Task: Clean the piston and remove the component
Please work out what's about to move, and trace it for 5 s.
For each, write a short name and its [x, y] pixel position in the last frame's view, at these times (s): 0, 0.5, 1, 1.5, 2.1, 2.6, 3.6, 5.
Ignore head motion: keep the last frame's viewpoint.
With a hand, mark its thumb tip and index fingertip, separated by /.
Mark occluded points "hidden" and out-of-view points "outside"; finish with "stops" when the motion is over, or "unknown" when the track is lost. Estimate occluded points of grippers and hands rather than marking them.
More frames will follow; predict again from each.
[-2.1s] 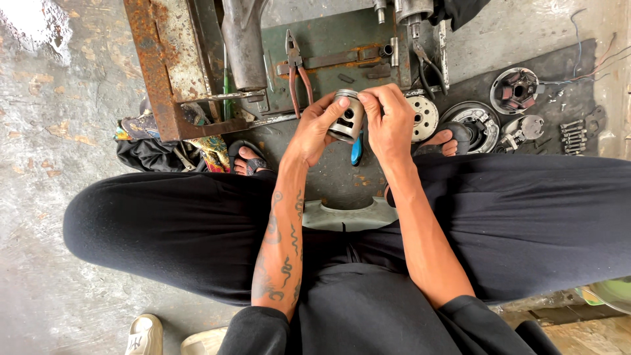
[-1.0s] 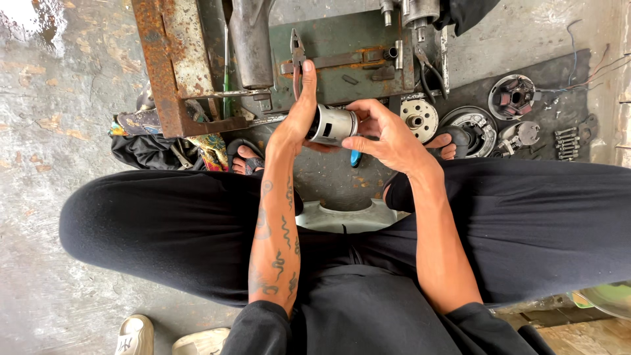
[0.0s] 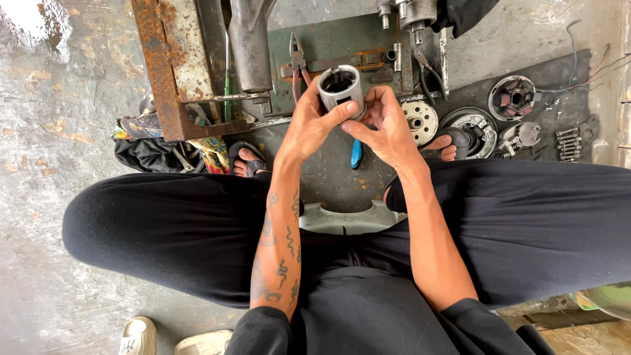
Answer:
left hand: [357, 109]/[347, 76] [361, 97]/[335, 83] [369, 110]/[351, 81] [355, 96]/[345, 80] [348, 95]/[346, 73] [338, 79]/[346, 68] [345, 88]/[344, 74] [354, 100]/[342, 60]
right hand: [343, 127]/[364, 99] [337, 128]/[356, 104] [341, 127]/[363, 102] [342, 125]/[360, 103] [346, 122]/[362, 103] [343, 117]/[363, 99] [348, 114]/[360, 106] [349, 118]/[363, 92]

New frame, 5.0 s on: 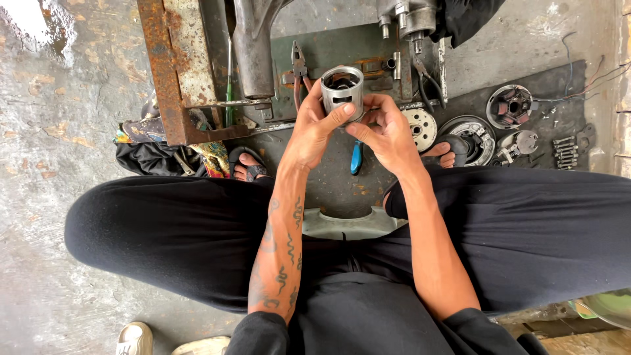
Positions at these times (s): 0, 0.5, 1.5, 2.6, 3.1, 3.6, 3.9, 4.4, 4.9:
left hand: [354, 107]/[342, 68] [356, 102]/[344, 72] [365, 107]/[336, 74] [344, 91]/[331, 68] [351, 110]/[320, 54] [344, 120]/[307, 52] [339, 115]/[313, 54] [338, 122]/[329, 57] [351, 117]/[341, 66]
right hand: [348, 124]/[363, 99] [344, 125]/[365, 103] [346, 124]/[366, 97] [346, 120]/[358, 88] [356, 113]/[368, 84] [357, 118]/[361, 91] [359, 114]/[359, 102] [359, 117]/[360, 111] [344, 134]/[361, 111]

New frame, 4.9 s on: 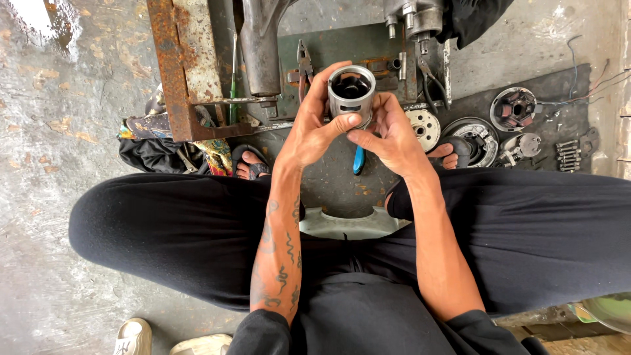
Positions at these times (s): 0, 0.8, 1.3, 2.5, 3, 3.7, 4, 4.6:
silver metal piston: [351, 95] [347, 89] [348, 104] [346, 108] [344, 111] [349, 98] [341, 120] [348, 125]
left hand: [359, 117]/[349, 65] [348, 102]/[339, 65] [353, 114]/[335, 74] [356, 115]/[348, 88] [348, 101]/[346, 83] [343, 112]/[338, 58] [326, 89]/[357, 85] [357, 112]/[364, 109]
right hand: [350, 134]/[368, 111] [348, 130]/[378, 101] [353, 129]/[380, 80] [370, 123]/[367, 91] [355, 137]/[366, 95] [348, 129]/[377, 102] [343, 144]/[355, 101] [342, 149]/[367, 118]

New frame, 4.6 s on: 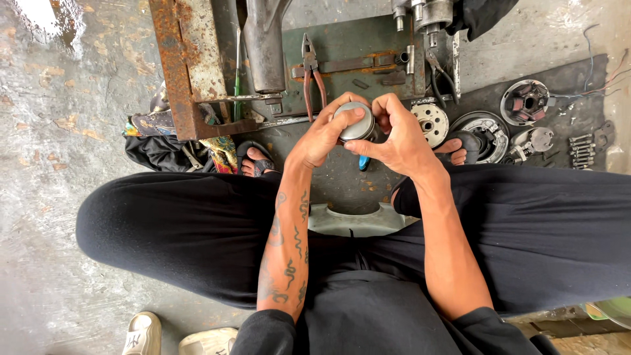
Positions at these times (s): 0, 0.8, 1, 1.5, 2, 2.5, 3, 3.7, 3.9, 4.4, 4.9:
silver metal piston: [354, 122] [364, 121] [358, 118] [356, 124] [354, 112] [354, 108] [355, 109] [351, 116] [351, 118] [353, 129] [336, 137]
thin metal piston ring: hidden hidden hidden hidden hidden hidden hidden hidden [358, 99] [364, 111] [360, 63]
left hand: [363, 109]/[370, 105] [363, 109]/[371, 96] [363, 106]/[366, 86] [360, 107]/[372, 98] [371, 119]/[359, 86] [357, 110]/[351, 81] [344, 99]/[348, 68] [345, 105]/[350, 87] [350, 96]/[356, 89] [350, 108]/[362, 96] [333, 119]/[350, 106]
right hand: [348, 146]/[374, 115] [370, 108]/[384, 98] [380, 103]/[385, 101] [382, 103]/[375, 104] [374, 108]/[365, 96] [378, 102]/[371, 85] [377, 105]/[378, 80] [364, 115]/[362, 92] [371, 111]/[365, 96] [377, 104]/[374, 116] [364, 75]/[361, 81]

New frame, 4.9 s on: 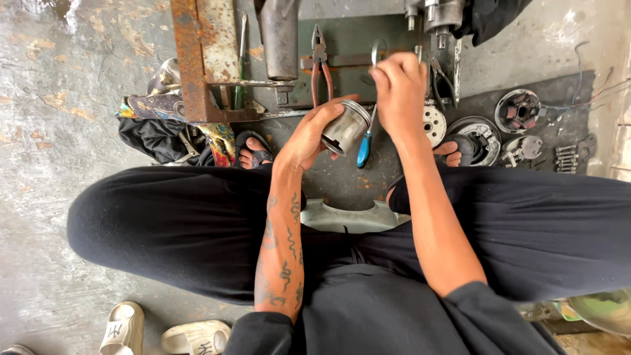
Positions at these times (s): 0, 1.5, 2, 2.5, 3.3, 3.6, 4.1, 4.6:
silver metal piston: [345, 127] [349, 104] [354, 106] [356, 106] [365, 91] [365, 93] [359, 103] [354, 107]
thin metal piston ring: [376, 54] [358, 39] stops
left hand: [345, 108]/[360, 98] [329, 74]/[361, 70] [332, 73]/[360, 67] [335, 77]/[355, 67] [371, 102]/[352, 67] [377, 106]/[357, 68] [371, 104]/[355, 72] [371, 107]/[356, 77]
right hand: [378, 68]/[373, 74] [378, 91]/[376, 76] [367, 97]/[378, 78] [359, 101]/[379, 79] [375, 92]/[380, 93] [380, 91]/[383, 97] [378, 88]/[383, 100] [375, 94]/[370, 88]

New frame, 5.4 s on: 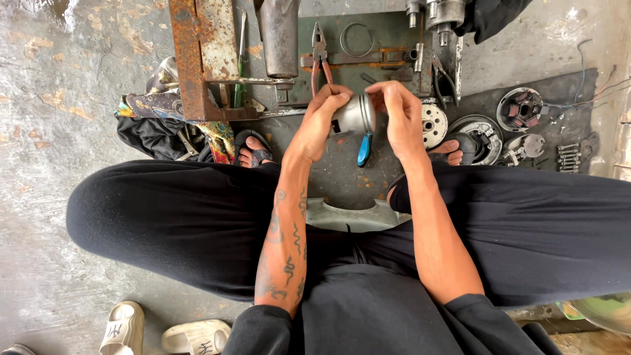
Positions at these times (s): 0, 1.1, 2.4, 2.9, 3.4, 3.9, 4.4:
silver metal piston: [352, 115] [353, 145] [345, 108] [340, 113] [336, 109] [336, 103] [294, 129]
left hand: [346, 93]/[357, 92] [360, 122]/[359, 132] [357, 86]/[347, 96] [334, 95]/[338, 103] [327, 85]/[332, 101] [319, 87]/[331, 98] [286, 128]/[284, 110]
right hand: [391, 85]/[366, 88] [363, 96]/[371, 133] [351, 131]/[368, 92] [342, 135]/[362, 110] [360, 124]/[361, 80] [386, 95]/[383, 78] [323, 153]/[321, 153]

